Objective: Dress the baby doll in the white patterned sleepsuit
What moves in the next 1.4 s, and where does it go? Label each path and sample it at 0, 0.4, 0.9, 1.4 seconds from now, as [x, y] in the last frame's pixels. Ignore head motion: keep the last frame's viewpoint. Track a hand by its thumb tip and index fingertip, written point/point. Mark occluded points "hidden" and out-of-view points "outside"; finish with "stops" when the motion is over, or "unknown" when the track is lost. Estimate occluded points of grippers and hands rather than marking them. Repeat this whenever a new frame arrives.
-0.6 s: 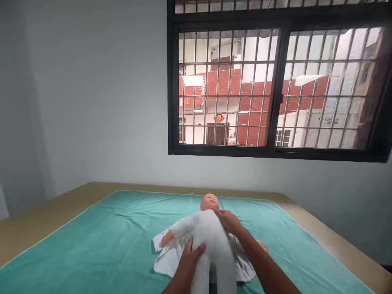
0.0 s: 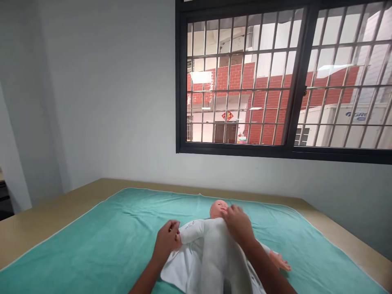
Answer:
white patterned sleepsuit top: [191, 263] [189, 260] [192, 252] [190, 247]
left hand: [182, 224]/[182, 227] [184, 226]/[186, 229] [192, 233]/[191, 230] [182, 217]/[180, 218]
right hand: [220, 215]/[222, 217] [178, 245]/[183, 232] unknown

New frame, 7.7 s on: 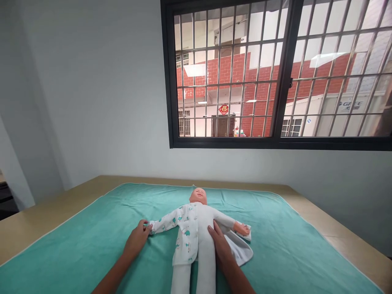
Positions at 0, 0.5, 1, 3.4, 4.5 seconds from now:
white patterned sleepsuit top: [189, 233] [188, 232] [190, 224] [201, 225] [197, 227]
left hand: [149, 223]/[149, 223] [144, 226]/[144, 225] [213, 221]/[216, 211] [209, 200]/[207, 204] unknown

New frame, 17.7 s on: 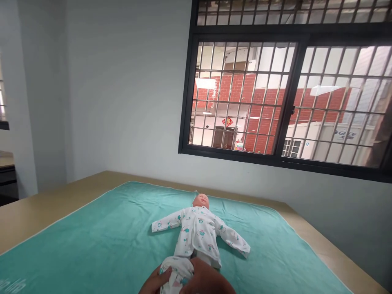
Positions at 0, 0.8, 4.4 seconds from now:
white patterned pants: [176, 275] [186, 293] [176, 293]
left hand: [175, 265]/[189, 260] [176, 285]/[185, 260] [167, 273]/[167, 283]
right hand: outside/[175, 275] outside/[175, 276] [188, 290]/[183, 272]

